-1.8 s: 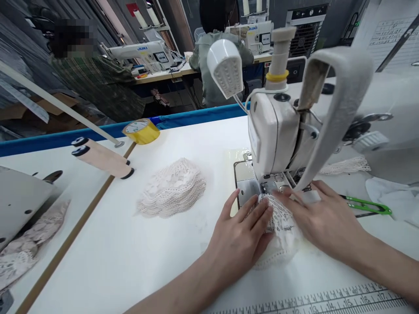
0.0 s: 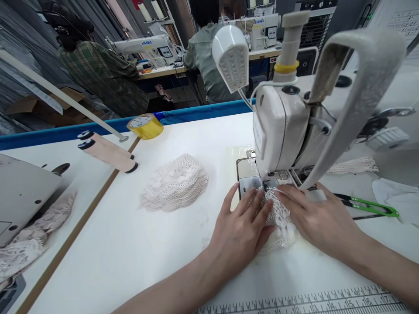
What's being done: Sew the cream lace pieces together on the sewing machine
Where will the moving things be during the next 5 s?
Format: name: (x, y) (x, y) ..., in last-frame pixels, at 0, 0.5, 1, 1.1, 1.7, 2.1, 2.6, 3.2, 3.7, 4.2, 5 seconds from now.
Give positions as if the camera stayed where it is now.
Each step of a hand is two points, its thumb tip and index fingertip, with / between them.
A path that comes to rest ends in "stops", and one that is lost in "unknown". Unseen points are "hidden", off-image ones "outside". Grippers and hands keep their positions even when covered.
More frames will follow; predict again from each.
cream lace piece: (280, 220) (281, 217) (278, 213) (277, 209) (269, 205) (274, 198) (275, 201) (274, 204) (273, 198) (271, 197) (262, 184)
left hand: (274, 225)/(275, 203) (273, 223)/(275, 203) (275, 225)/(274, 199) (276, 232)/(273, 203) (254, 231)/(259, 232) (267, 205)/(270, 203) (272, 206)/(253, 223) (267, 228)/(278, 214) (266, 215)/(275, 203) (265, 211)/(276, 204) (266, 209)/(273, 200)
right hand: (297, 206)/(279, 193) (297, 204)/(280, 191) (296, 201)/(279, 188) (297, 203)/(279, 190) (292, 214)/(288, 220) (294, 197)/(286, 200) (288, 198)/(287, 204) (293, 220)/(281, 221) (290, 208)/(279, 210) (285, 203)/(279, 204) (284, 200)/(276, 198)

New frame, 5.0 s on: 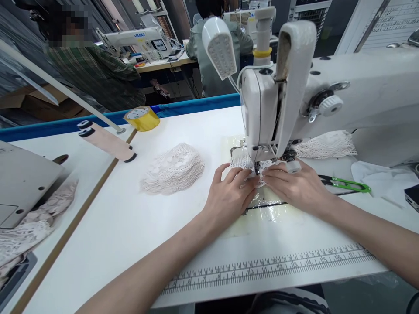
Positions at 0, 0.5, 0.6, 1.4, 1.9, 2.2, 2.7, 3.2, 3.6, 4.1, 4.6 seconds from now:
cream lace piece: (252, 167) (251, 167) (251, 165) (249, 161) (248, 160) (248, 156) (256, 196) (265, 197) (265, 196) (263, 189) (262, 183)
left hand: (255, 189)/(262, 181) (257, 198)/(261, 187) (257, 197)/(261, 185) (257, 189)/(259, 178) (257, 189)/(259, 177) (248, 183)/(249, 169) (251, 186)/(258, 179) (257, 195)/(262, 183) (259, 195)/(262, 183) (266, 219)/(263, 196) (258, 203)/(264, 189)
right hand: (271, 180)/(264, 179) (268, 190)/(264, 185) (268, 189)/(263, 184) (267, 185)/(262, 172) (267, 185)/(261, 170) (269, 184)/(263, 172) (275, 189)/(259, 183) (270, 184)/(265, 175) (270, 183)/(265, 173) (274, 191)/(265, 189) (273, 196)/(264, 196)

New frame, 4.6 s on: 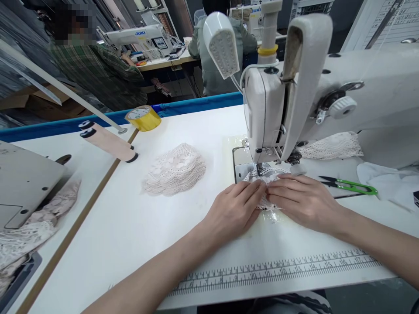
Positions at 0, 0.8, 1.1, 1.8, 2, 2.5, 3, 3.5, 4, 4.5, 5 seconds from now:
cream lace piece: (265, 185) (266, 184) (266, 183) (264, 182) (264, 181) (262, 174) (258, 170) (255, 165) (243, 158) (234, 193) (246, 230)
left hand: (261, 205)/(266, 191) (260, 203)/(266, 190) (259, 199)/(266, 189) (257, 199)/(264, 189) (256, 198)/(263, 188) (260, 204)/(264, 191) (261, 199)/(261, 185) (260, 194)/(257, 177) (259, 189)/(255, 171) (266, 215)/(268, 208) (255, 200)/(249, 206)
right hand: (276, 198)/(266, 198) (277, 195)/(267, 195) (278, 190)/(267, 192) (276, 194)/(264, 194) (275, 194)/(265, 193) (275, 194)/(266, 191) (275, 187)/(265, 184) (270, 188)/(264, 181) (274, 189)/(267, 178) (281, 190)/(268, 186) (273, 197)/(263, 185)

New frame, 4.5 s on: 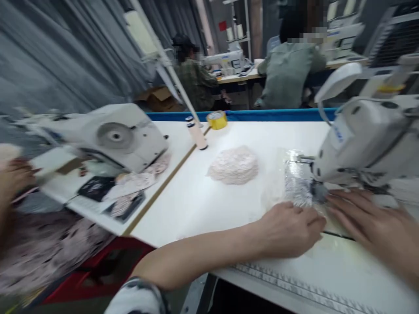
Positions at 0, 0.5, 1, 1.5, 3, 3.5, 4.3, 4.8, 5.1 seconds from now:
cream lace piece: (288, 199) (297, 236) (318, 215) (312, 216) (324, 229) (324, 231) (325, 234) (309, 234) (311, 218)
left hand: (322, 232)/(323, 227) (313, 213)/(305, 215) (332, 214)/(320, 207) (309, 211)/(318, 215) (317, 229)/(318, 228) unknown
right hand: (345, 213)/(327, 205) (335, 217)/(323, 202) (325, 219)/(316, 202) (329, 214)/(325, 202) unknown

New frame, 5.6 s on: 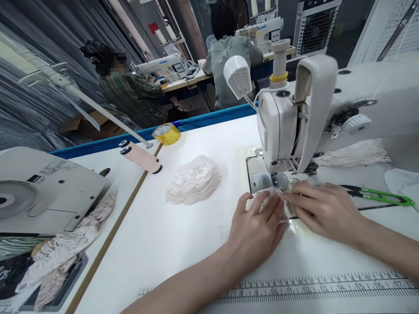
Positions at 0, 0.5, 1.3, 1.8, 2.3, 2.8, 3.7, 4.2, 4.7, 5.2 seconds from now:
cream lace piece: (274, 204) (276, 196) (276, 195) (276, 193) (279, 194) (272, 190) (275, 187) (267, 181) (265, 185) (263, 179)
left hand: (286, 220)/(286, 202) (280, 208)/(282, 194) (280, 207)/(281, 193) (279, 203)/(281, 190) (279, 203)/(281, 189) (284, 217)/(274, 205) (272, 188)/(278, 188) (275, 202)/(281, 198) (274, 205)/(280, 199) (275, 201)/(279, 192)
right hand: (295, 199)/(281, 194) (295, 198)/(285, 190) (295, 196)/(285, 188) (293, 192)/(285, 183) (295, 192)/(285, 183) (295, 194)/(282, 193) (287, 184)/(284, 184) (288, 194)/(284, 196) (289, 196)/(285, 196) (287, 194)/(281, 190)

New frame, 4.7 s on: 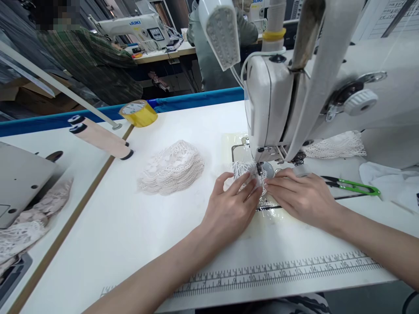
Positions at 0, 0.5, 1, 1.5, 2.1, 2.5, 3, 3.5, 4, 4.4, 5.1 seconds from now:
cream lace piece: (250, 176) (248, 170) (246, 169) (246, 165) (244, 163) (243, 162) (244, 161) (266, 181) (269, 179) (269, 178) (274, 174)
left hand: (258, 196)/(264, 191) (259, 193)/(263, 184) (260, 196)/(266, 185) (261, 192)/(265, 182) (260, 191)/(264, 179) (259, 191)/(265, 180) (259, 190)/(264, 179) (251, 189)/(250, 185) (251, 194)/(266, 187) (253, 198)/(266, 190) (258, 201)/(265, 193)
right hand: (273, 187)/(269, 188) (271, 186)/(266, 182) (271, 187)/(267, 183) (269, 185)/(265, 175) (269, 184)/(265, 172) (268, 184)/(265, 174) (269, 183)/(267, 177) (272, 194)/(263, 191) (276, 183)/(272, 179) (273, 182)/(271, 179) (282, 191)/(269, 194)

